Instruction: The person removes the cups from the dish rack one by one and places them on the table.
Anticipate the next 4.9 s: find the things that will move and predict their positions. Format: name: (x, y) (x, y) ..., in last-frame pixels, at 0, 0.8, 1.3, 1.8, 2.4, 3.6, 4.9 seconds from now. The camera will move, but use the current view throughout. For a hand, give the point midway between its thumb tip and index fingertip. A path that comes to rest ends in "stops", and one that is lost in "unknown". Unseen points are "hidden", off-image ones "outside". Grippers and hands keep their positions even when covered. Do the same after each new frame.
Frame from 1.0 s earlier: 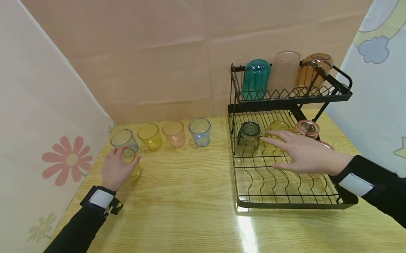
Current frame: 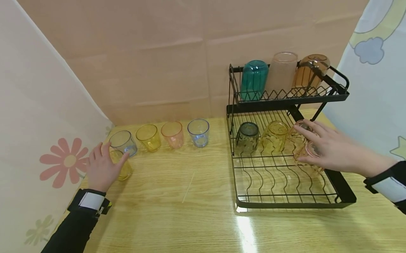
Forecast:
pink glass cup: (310, 155) (306, 154) (304, 154) (302, 152) (276, 143) (232, 139) (181, 158)
left hand: (118, 150) (154, 135) (181, 136) (205, 136) (221, 135) (217, 124) (177, 143)
right hand: (302, 143) (307, 154) (308, 156) (305, 150) (279, 134) (240, 129) (245, 162)

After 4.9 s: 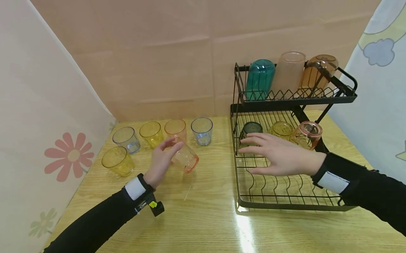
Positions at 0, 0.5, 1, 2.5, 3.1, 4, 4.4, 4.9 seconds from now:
pink glass cup: (184, 156) (157, 154) (148, 157) (142, 158) stops
dark gray glass cup: (251, 132) (251, 132) (251, 132) (251, 132) (246, 138) (245, 135) (240, 138) (220, 134)
left hand: (180, 141) (162, 147) (152, 148) (179, 128) unknown
right hand: (249, 162) (253, 151) (252, 138) (242, 128) (242, 132) (250, 117) (248, 119) (238, 121)

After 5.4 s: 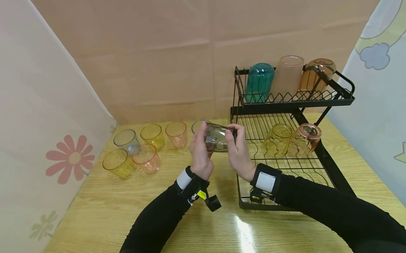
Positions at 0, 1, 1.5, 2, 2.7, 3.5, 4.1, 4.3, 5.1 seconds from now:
dark gray glass cup: (218, 138) (191, 154) (181, 153) (180, 154) stops
left hand: (209, 126) (187, 140) (185, 143) (185, 147) (184, 141) (221, 136) (241, 145) unknown
right hand: (231, 129) (229, 172) (250, 173) (268, 169) (290, 150) (277, 134) (268, 129) (269, 130) (276, 123)

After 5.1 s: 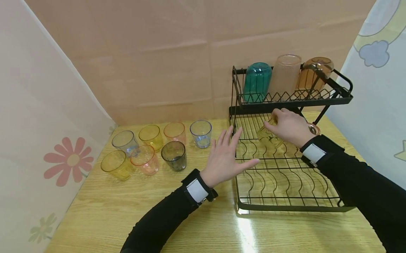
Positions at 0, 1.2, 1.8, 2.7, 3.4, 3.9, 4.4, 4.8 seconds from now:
yellow glass cup: (270, 134) (246, 137) (220, 143) (208, 159) (206, 156) (205, 154) stops
left hand: (254, 143) (218, 129) (206, 129) (210, 145) (216, 148) (214, 145) (214, 140) (220, 127)
right hand: (274, 122) (254, 123) (232, 130) (234, 172) (268, 170) (292, 154) (308, 144) (307, 137)

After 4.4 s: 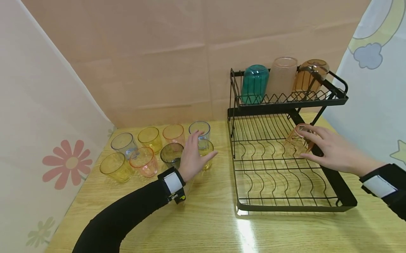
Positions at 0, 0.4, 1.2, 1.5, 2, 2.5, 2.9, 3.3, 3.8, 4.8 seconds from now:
pink glass cup: (300, 140) (300, 140) (300, 140) (300, 140) (299, 143) (300, 137) (295, 138) (285, 146) (264, 152) (218, 173)
left hand: (213, 141) (218, 129) (246, 149) (256, 153) (268, 157) unknown
right hand: (305, 145) (305, 137) (291, 128) (290, 130) (297, 134) (303, 124) (299, 123) (297, 129) (279, 139) (228, 169)

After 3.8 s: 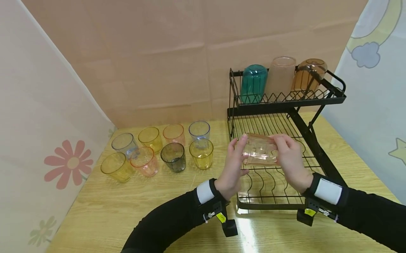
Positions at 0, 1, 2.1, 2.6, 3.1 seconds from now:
pink glass cup: (261, 150) (217, 171) (125, 188) (113, 191) (113, 192)
left hand: (245, 137) (212, 154) (130, 182) (116, 184) (112, 183)
right hand: (277, 137) (227, 167) (242, 152) (241, 141) (239, 120)

